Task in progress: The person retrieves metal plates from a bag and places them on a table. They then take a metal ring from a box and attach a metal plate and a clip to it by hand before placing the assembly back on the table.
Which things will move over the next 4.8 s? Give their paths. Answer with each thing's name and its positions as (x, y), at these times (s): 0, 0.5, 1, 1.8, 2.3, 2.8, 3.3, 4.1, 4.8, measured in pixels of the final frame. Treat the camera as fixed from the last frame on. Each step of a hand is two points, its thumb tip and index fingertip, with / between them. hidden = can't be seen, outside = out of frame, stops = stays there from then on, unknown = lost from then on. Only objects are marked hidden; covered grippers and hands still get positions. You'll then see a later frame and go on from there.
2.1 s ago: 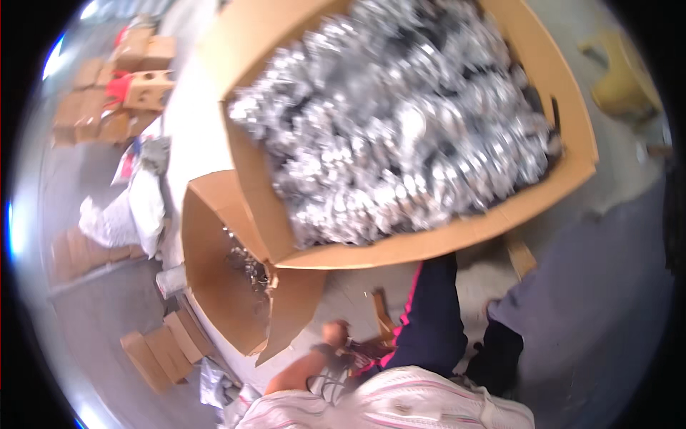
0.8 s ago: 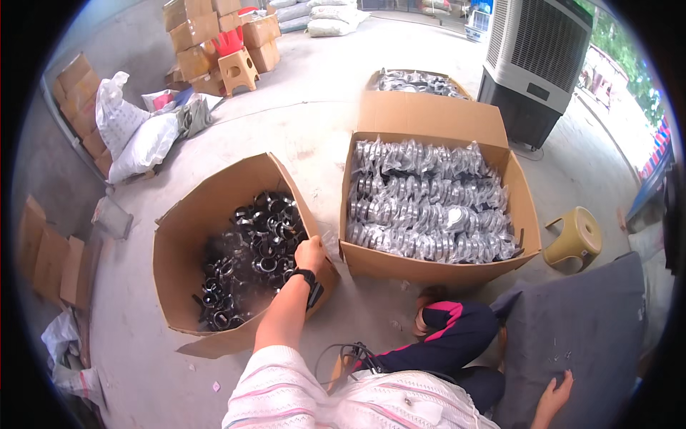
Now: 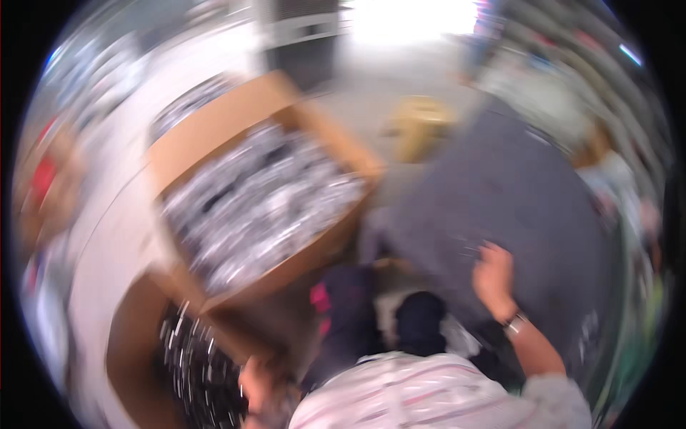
white woven sack: hidden hidden (473, 415) (475, 414) (483, 409) (494, 414) (486, 410) (507, 415) (512, 413)
left hand: (266, 360)/(267, 358) (275, 337)/(272, 324) (383, 265)/(382, 259) (369, 257)/(367, 251) (505, 368)/(509, 366) (481, 414)/(487, 412) (484, 389)/(485, 386) (521, 384)/(522, 381) (521, 386)/(524, 386)
right hand: (487, 264)/(490, 251) (497, 277)/(500, 267) outside (485, 411)/(490, 409) (480, 403)/(474, 400) (454, 408)/(460, 397) (451, 418)/(453, 410) unknown

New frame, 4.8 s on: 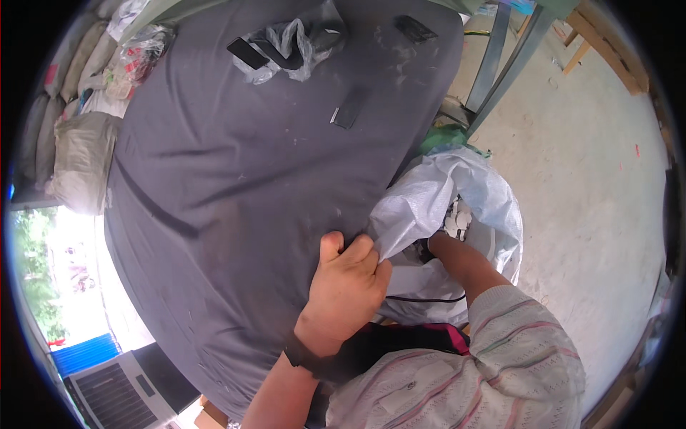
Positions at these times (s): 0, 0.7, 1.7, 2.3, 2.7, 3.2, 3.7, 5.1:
white woven sack: (450, 227) (446, 225) (449, 225) (449, 226) (450, 227) (453, 229) (449, 226) (435, 238)
left hand: (378, 273)/(375, 280) (377, 276)/(375, 277) (377, 279)/(380, 275) (379, 277)/(378, 277) (381, 272)/(377, 276) (382, 273)/(378, 275) (381, 271)/(376, 275) (372, 229)/(370, 220)

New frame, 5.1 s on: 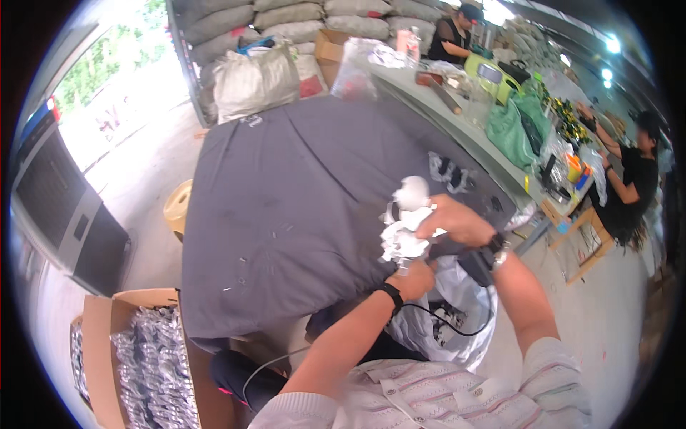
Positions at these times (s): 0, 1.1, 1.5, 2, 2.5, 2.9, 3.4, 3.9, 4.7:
white woven sack: (448, 309) (454, 307) (458, 299) (465, 285) (463, 285) (468, 283) (469, 280) (469, 292) (446, 312)
handful of round metal plates: (407, 223) (319, 227) stops
left hand: (422, 281)/(422, 278) (426, 283)/(423, 285) (428, 283)/(432, 285) (433, 289)/(438, 285) (434, 295)/(435, 289) (442, 292)/(437, 293) (445, 291)/(439, 292) (450, 291)/(448, 292) (434, 280)/(433, 282)
right hand: (423, 233)/(411, 222) (462, 292)/(460, 301) (430, 318)/(431, 310) (381, 315)/(382, 307) (325, 274)/(325, 267) (269, 299)/(263, 291) (291, 338)/(282, 332) (317, 321)/(309, 317) (482, 309)/(477, 289)

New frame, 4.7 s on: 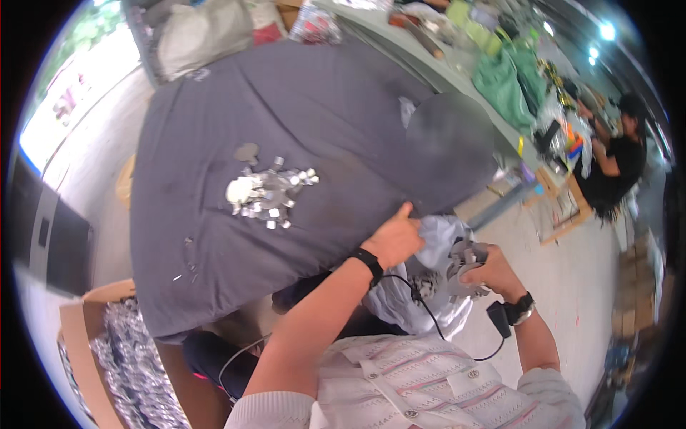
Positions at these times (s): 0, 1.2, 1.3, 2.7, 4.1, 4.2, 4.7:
white woven sack: (423, 279) hidden hidden hidden (407, 281) stops
handful of round metal plates: (466, 268) (319, 146) (315, 144) (295, 186) stops
metal ring with black handle: hidden hidden hidden outside (179, 271) (180, 278) (155, 302)
left hand: (409, 244)/(408, 246) (185, 401)/(177, 393) (186, 410)/(178, 403) outside (206, 313)/(212, 314) (207, 315)/(212, 317) (170, 322)/(183, 327)
right hand: (465, 280)/(459, 257) (304, 135)/(293, 119) (302, 130)/(294, 112) (235, 174)/(229, 168) (207, 306)/(201, 295) (206, 309)/(197, 294) (215, 318)/(189, 285)

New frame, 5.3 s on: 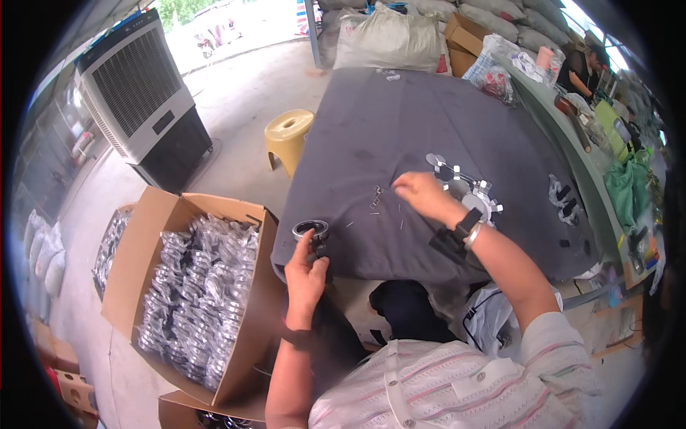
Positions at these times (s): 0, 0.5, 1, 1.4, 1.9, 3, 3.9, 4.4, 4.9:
metal ring with black handle: (311, 232) (341, 215) stops
round metal plate with tab: hidden hidden hidden (435, 187) (419, 188) (338, 213) (342, 212) stops
left hand: (323, 256)/(312, 229) (353, 236)/(339, 216) (350, 234)/(338, 215) (354, 235)/(340, 217) (355, 237)/(341, 215) (360, 237)/(342, 211) (356, 235)/(348, 218) (351, 229)/(348, 220) (351, 228)/(349, 219)
right hand: (399, 192)/(398, 187) (426, 225)/(427, 221) (444, 207)/(444, 204) (425, 193)/(424, 192) (416, 191)/(419, 190) (359, 222)/(356, 219) (377, 184)/(376, 181) (388, 179)/(388, 178) (380, 198)/(381, 195)

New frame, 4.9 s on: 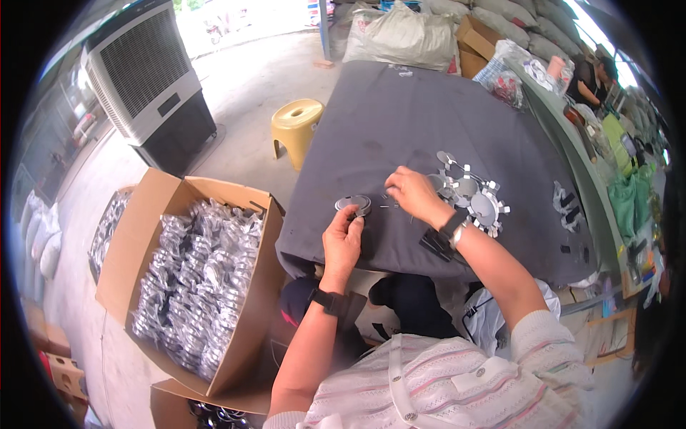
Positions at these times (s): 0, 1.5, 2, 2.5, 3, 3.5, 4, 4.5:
right hand: (390, 191)/(390, 188) (393, 176)/(393, 179) (437, 169)/(436, 168) (430, 190)/(431, 187) (399, 198)/(398, 193) (405, 188)/(407, 186) (407, 189)/(408, 191) (397, 194)/(397, 192)

